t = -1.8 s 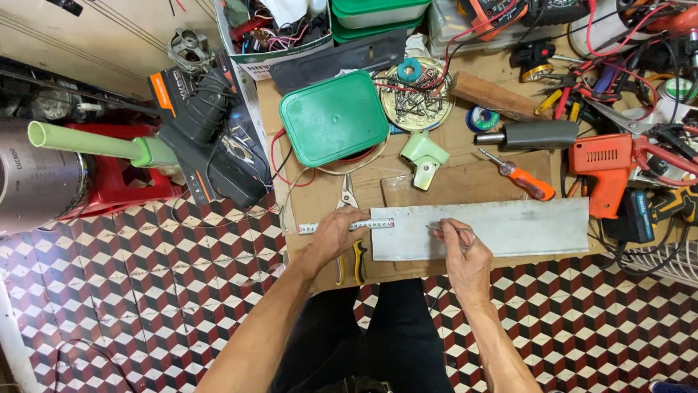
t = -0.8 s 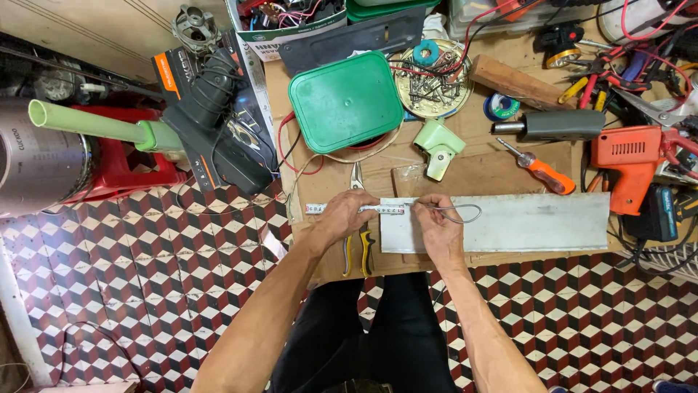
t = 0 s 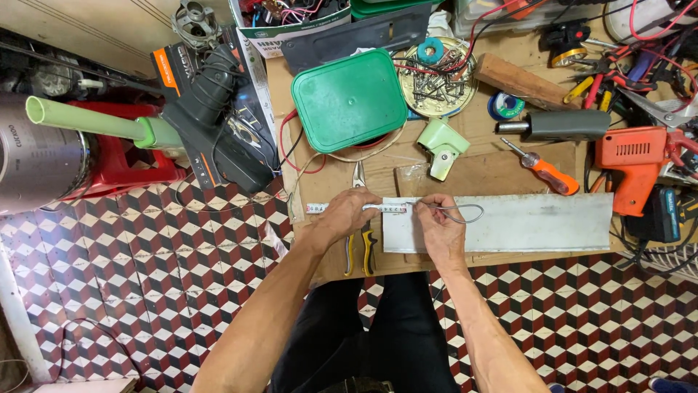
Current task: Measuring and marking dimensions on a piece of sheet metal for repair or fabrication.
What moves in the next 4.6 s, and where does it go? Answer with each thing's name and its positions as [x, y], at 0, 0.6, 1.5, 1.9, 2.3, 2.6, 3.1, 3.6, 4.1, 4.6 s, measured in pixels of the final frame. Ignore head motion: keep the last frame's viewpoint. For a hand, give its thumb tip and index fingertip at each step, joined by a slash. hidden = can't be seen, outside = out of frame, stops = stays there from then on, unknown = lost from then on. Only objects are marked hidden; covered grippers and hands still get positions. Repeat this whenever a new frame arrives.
short white measuring tape strip: [357, 207] [356, 208] [358, 208] [356, 208] [356, 207] [356, 209] [357, 208] [351, 251] [356, 248] [355, 242]
wire scriber with loop handle: [448, 209] [443, 209] [444, 208] [443, 208] [444, 205] [443, 208] [442, 207] [463, 234] [452, 238] [452, 237]
left hand: [376, 213]/[377, 203] [377, 213]/[378, 203] [377, 212]/[378, 203] [377, 213]/[378, 204] [377, 212]/[378, 203] [376, 212]/[378, 202] [375, 210]/[377, 201] [373, 251]/[372, 239] [377, 251]/[377, 241] [377, 245]/[377, 236]
right hand: [418, 205]/[422, 203] [417, 207]/[419, 206] [418, 205]/[420, 205] [418, 205]/[420, 205] [419, 204]/[420, 203] [418, 206]/[420, 205] [417, 207]/[420, 206] [437, 231]/[439, 227] [425, 237]/[427, 234] [425, 237]/[426, 234]

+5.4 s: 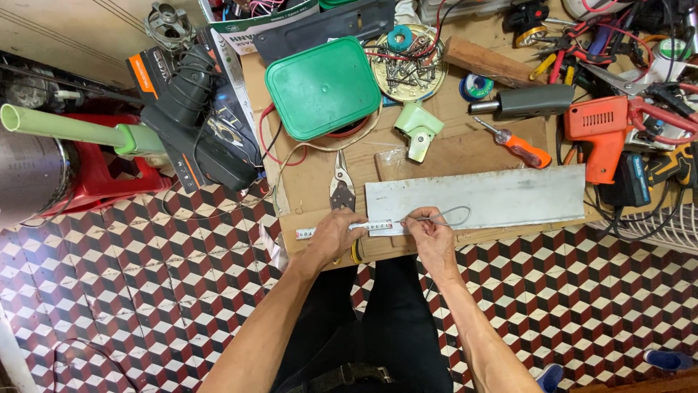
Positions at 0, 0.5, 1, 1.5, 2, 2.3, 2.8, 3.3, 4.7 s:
rectangular pale grey metal sheet: [476, 201] [476, 201] [476, 201] [476, 201] [476, 201] [476, 201] [476, 201] [476, 201] [407, 225]
short white measuring tape strip: [345, 228] [344, 228] [344, 228] [345, 229] [345, 228] [344, 228] [345, 229] [342, 237] [402, 195]
wire scriber with loop handle: [433, 218] [433, 218] [433, 219] [432, 220] [425, 221] [425, 221] [426, 222] [456, 216] [454, 237]
left hand: [365, 232]/[366, 222] [364, 232]/[365, 223] [364, 232]/[366, 222] [365, 232]/[366, 223] [365, 233]/[366, 222] [364, 232]/[367, 222] [364, 233]/[366, 223] [361, 237]/[362, 228] [419, 186]/[410, 182]
right hand: [408, 221]/[410, 217] [409, 221]/[411, 218] [409, 220]/[410, 217] [408, 222]/[409, 218] [404, 222]/[405, 219] [404, 221]/[404, 220] [404, 223]/[404, 220] [431, 216]/[425, 212] [427, 246]/[434, 266]

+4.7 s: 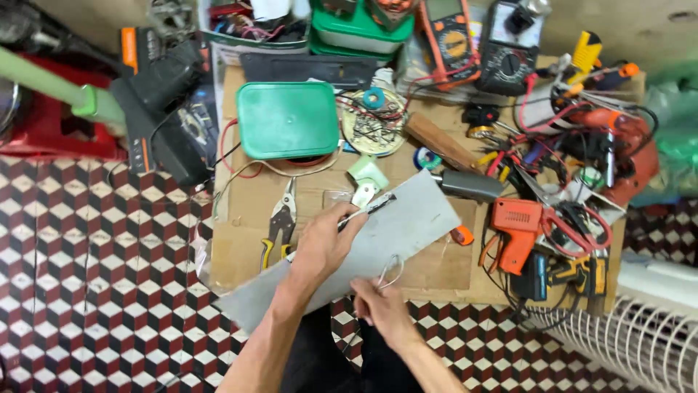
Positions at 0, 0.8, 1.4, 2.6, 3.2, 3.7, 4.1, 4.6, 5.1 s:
rectangular pale grey metal sheet: [342, 253] [366, 251] [375, 248] [342, 241] stops
short white measuring tape strip: [344, 224] [400, 268] [422, 240] [504, 272] [494, 268] [488, 270] [484, 268] [488, 266] [448, 253]
wire scriber with loop handle: [385, 277] [429, 307] [442, 278] [516, 322] [507, 318] [502, 321] [498, 317] [501, 314] [466, 297]
left hand: [359, 220]/[354, 215] [399, 240]/[400, 248] [417, 245]/[409, 216] [417, 264]/[408, 207] stops
right hand: [358, 279]/[360, 300] [421, 291]/[399, 303] [432, 277]/[426, 291] [509, 318]/[487, 318] [497, 315]/[477, 319] [493, 317]/[471, 318] [489, 315]/[468, 318] [491, 312]/[470, 315] [462, 298]/[444, 305]

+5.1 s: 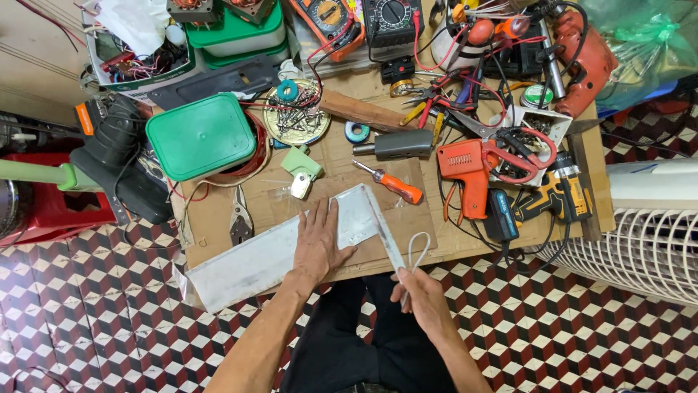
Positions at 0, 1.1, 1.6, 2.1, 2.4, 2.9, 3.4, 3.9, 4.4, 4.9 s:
short white measuring tape strip: [384, 230] [356, 222] stops
wire scriber with loop handle: [412, 267] [384, 258] [385, 258] [384, 258] [385, 260] [384, 262] [387, 260] stops
right hand: [406, 270]/[395, 281] [374, 255]/[371, 270] stops

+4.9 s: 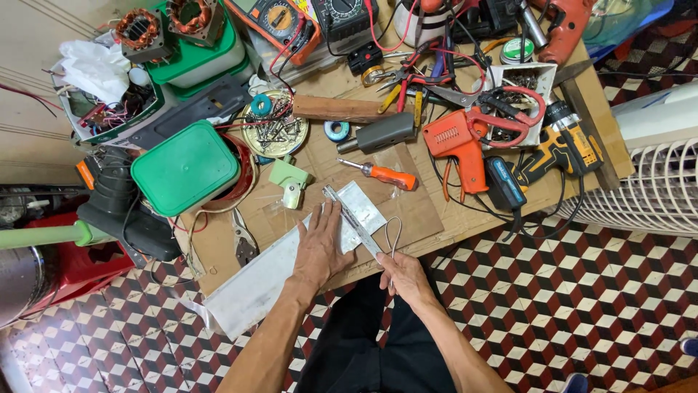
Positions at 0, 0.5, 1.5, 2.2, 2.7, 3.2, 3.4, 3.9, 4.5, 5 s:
wire scriber with loop handle: [393, 251] [392, 251] [392, 251] [438, 242] [395, 236] stops
left hand: [351, 257]/[336, 201] [351, 256]/[335, 202] [364, 243]/[335, 203] stops
right hand: [379, 254]/[377, 267] [379, 253]/[377, 266] [378, 254]/[377, 266] [438, 246]/[423, 248] [394, 239]/[379, 242] stops

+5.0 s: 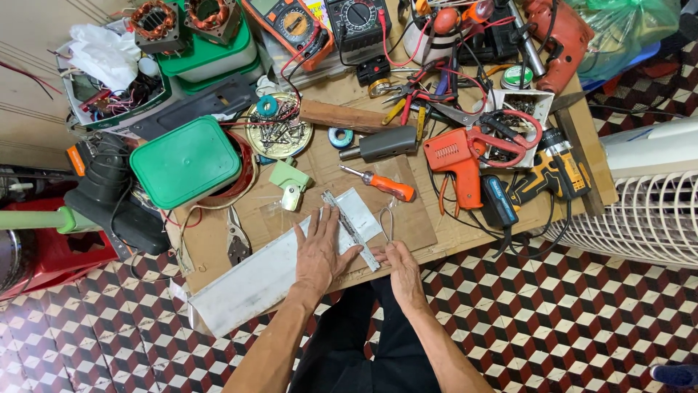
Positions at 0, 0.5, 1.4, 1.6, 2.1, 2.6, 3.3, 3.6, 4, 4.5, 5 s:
short white measuring tape strip: [351, 231] [352, 230] [349, 231] [349, 231] [351, 231] [350, 231] [351, 231] [350, 232] [351, 232] [400, 214] [419, 174]
wire scriber with loop handle: [390, 242] [391, 241] [363, 215] [361, 216] [362, 226] [370, 242] [382, 261] [385, 267] [392, 267] [440, 261] [459, 208]
left hand: [362, 248]/[333, 208] [362, 248]/[334, 208] [361, 251]/[335, 209] [360, 251]/[335, 208] [358, 252]/[335, 209] [359, 252]/[336, 209] [360, 252]/[335, 209] [360, 252]/[335, 210] [359, 257]/[334, 209] [340, 268]/[315, 205] [339, 269]/[313, 212]
right hand: [388, 245]/[378, 251] [390, 244]/[378, 251] [352, 213]/[351, 210] [350, 215]/[350, 212] [351, 224]/[352, 217] [358, 238]/[358, 233] [374, 259]/[373, 257] [375, 264]/[377, 263] [380, 261]/[387, 259] [426, 258]/[427, 249] [450, 210]/[453, 206]

